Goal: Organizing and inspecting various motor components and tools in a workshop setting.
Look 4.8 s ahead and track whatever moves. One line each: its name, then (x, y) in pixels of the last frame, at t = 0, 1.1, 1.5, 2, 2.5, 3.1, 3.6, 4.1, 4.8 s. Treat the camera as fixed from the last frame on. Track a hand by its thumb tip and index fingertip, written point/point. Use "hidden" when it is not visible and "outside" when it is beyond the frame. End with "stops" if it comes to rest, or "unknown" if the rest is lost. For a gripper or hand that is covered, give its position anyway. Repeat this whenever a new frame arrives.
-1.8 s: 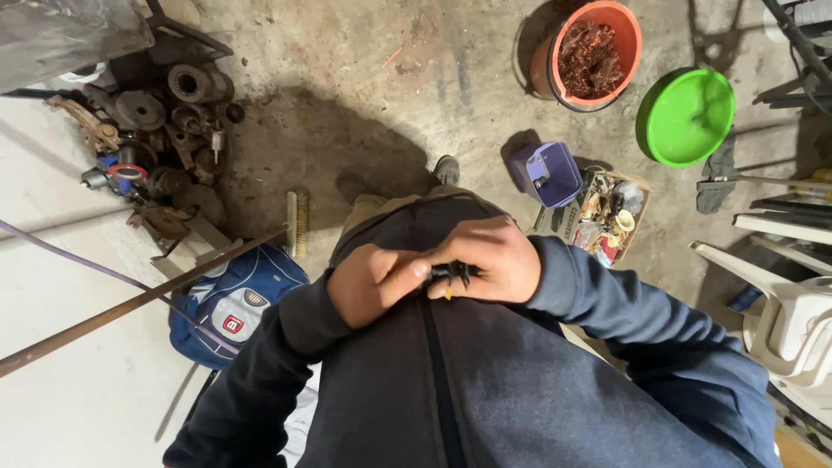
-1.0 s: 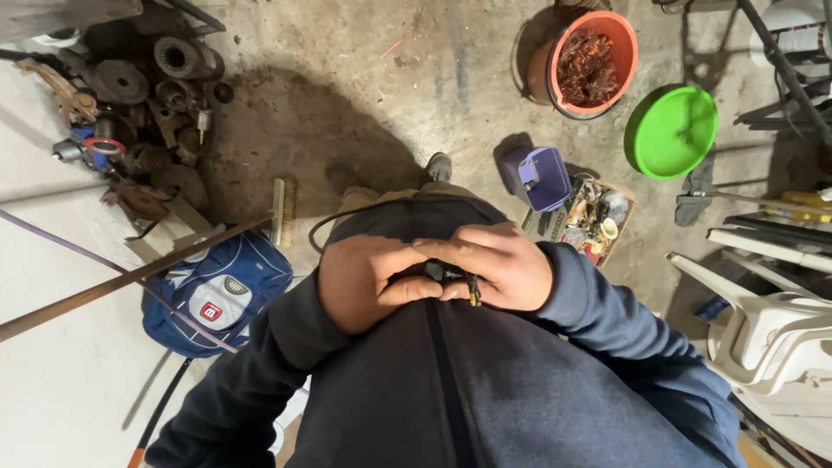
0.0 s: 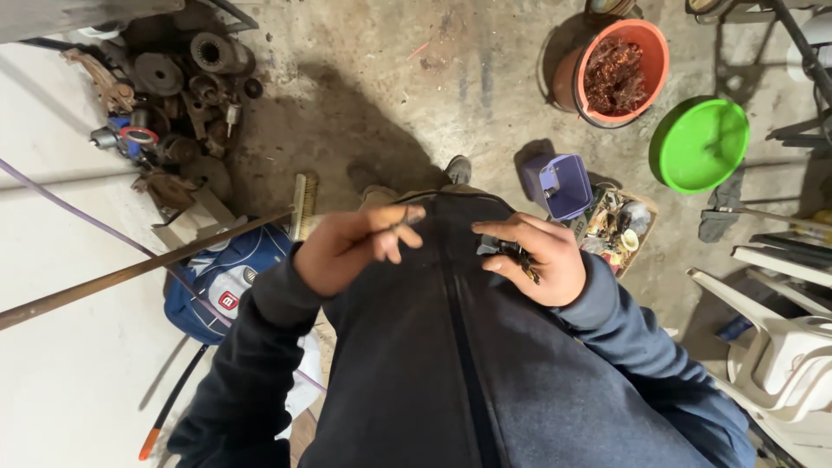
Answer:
black cable with yellow tip: (523, 260) (488, 277) (506, 277) (501, 270) (498, 238) (497, 234) (462, 260) (498, 311) outside
small black plug connector: (489, 246) (470, 254) (461, 251) (464, 248) (464, 243) (464, 237) (439, 254) (469, 329) (524, 320)
left hand: (388, 237)/(411, 213) (465, 270)/(466, 248) (458, 267)/(455, 240) (458, 266)/(456, 239) (462, 261)/(456, 238) (454, 259)/(453, 241) (424, 270)/(427, 262) (454, 331)/(474, 336) (558, 315)/(520, 322)
right hand: (485, 264)/(481, 230) (478, 268)/(471, 207) (476, 263)/(479, 228) (470, 262)/(484, 233) (473, 245)/(482, 228) (466, 226)/(475, 224) (439, 260)/(448, 251) (481, 317)/(464, 320) outside

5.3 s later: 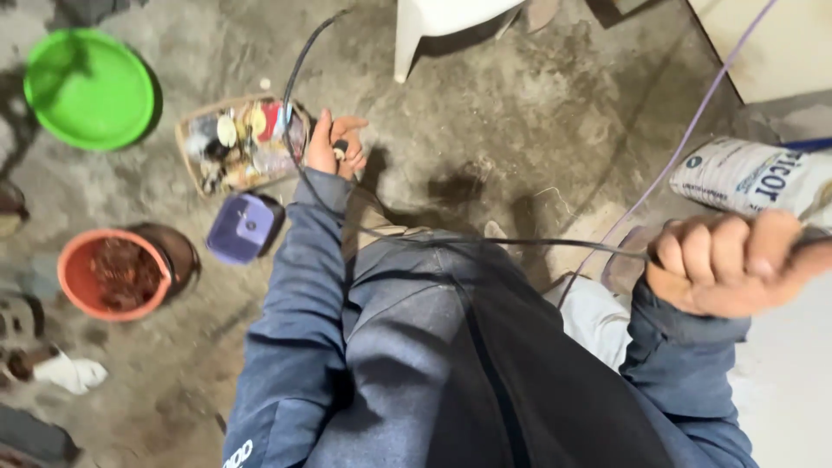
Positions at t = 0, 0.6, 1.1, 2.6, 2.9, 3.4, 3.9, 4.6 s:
black cable with yellow tip: (416, 234) (325, 134) outside outside outside outside outside outside
white plastic armchair: (449, 21) (449, 21) (449, 21) outside outside stops
left hand: (317, 115)/(363, 126) (236, 42)/(247, 67) outside outside outside outside outside outside
right hand: (814, 264)/(762, 282) (510, 75)/(508, 95) outside outside outside outside outside outside

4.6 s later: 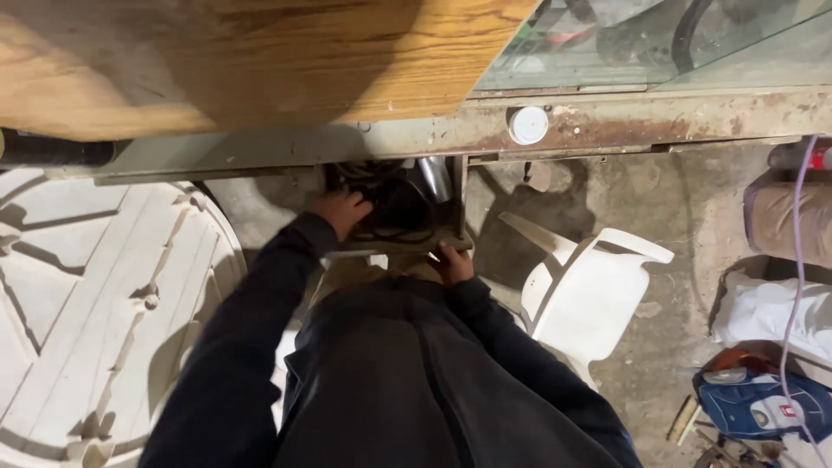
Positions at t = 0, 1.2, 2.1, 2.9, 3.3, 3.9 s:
black cable with yellow tip: (397, 208) (390, 192) (390, 195) hidden hidden hidden
wooden cabinet drawer: (397, 208) (390, 204) (392, 204) (380, 167) hidden hidden
left hand: (363, 225)/(373, 208) (350, 181)/(360, 166) (357, 209)/(359, 196) (347, 227)/(327, 215) (337, 282)/(341, 274) (460, 291)/(458, 284)
right hand: (445, 240)/(442, 234) (431, 205)/(435, 164) (420, 270)/(421, 260) (405, 176)/(413, 176) (426, 259)/(432, 250) (429, 428)/(427, 424)

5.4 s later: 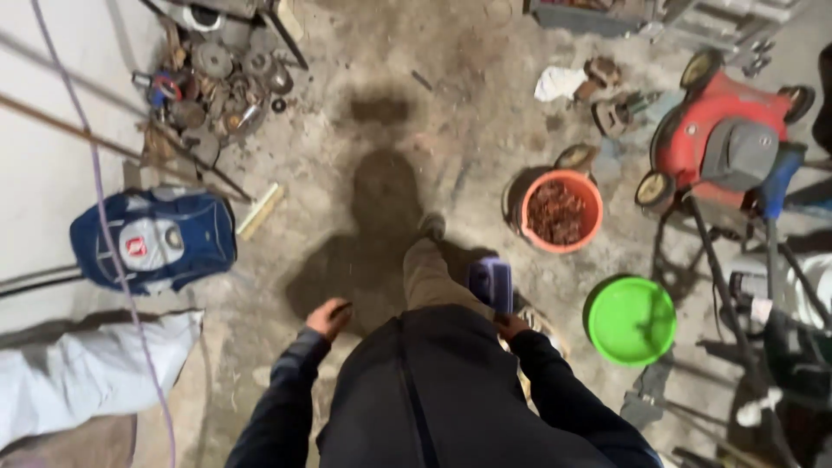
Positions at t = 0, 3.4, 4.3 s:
left hand: (347, 306)/(346, 297) outside outside
right hand: (490, 317)/(491, 310) (480, 9)/(480, 18) outside

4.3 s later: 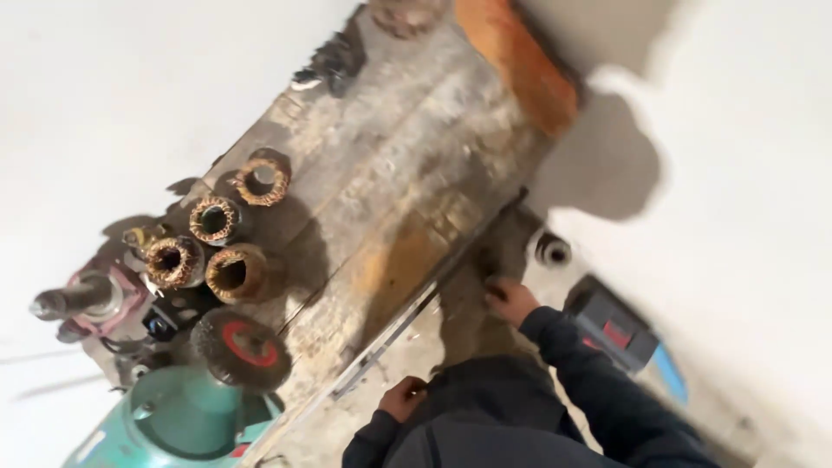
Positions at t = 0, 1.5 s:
left hand: (425, 389)/(424, 381) (416, 254)/(409, 246)
right hand: (490, 298)/(491, 283) outside

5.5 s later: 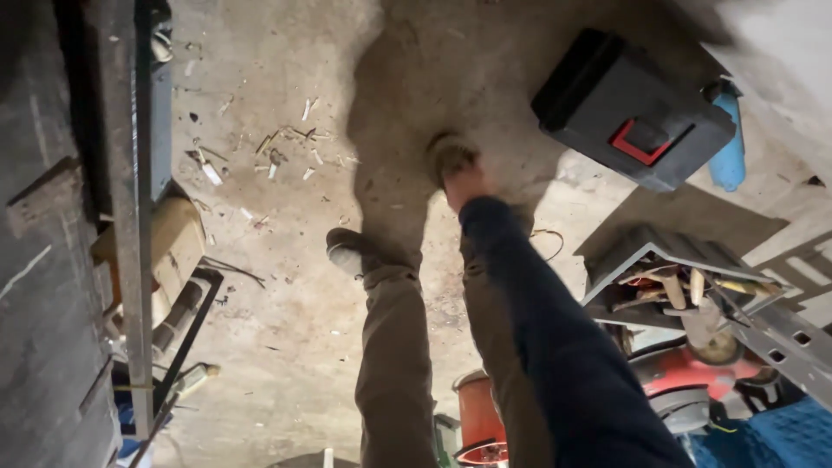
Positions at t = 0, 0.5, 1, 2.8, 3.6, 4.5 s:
cylindrical metal stator core: (450, 156) (443, 171) (443, 171) outside hidden outside
cylindrical metal stator core: hidden outside (478, 14) hidden outside (133, 433)
right hand: (449, 180)/(448, 165) outside (492, 11)/(497, 3) (669, 384)/(651, 357) outside (133, 441)/(126, 431)

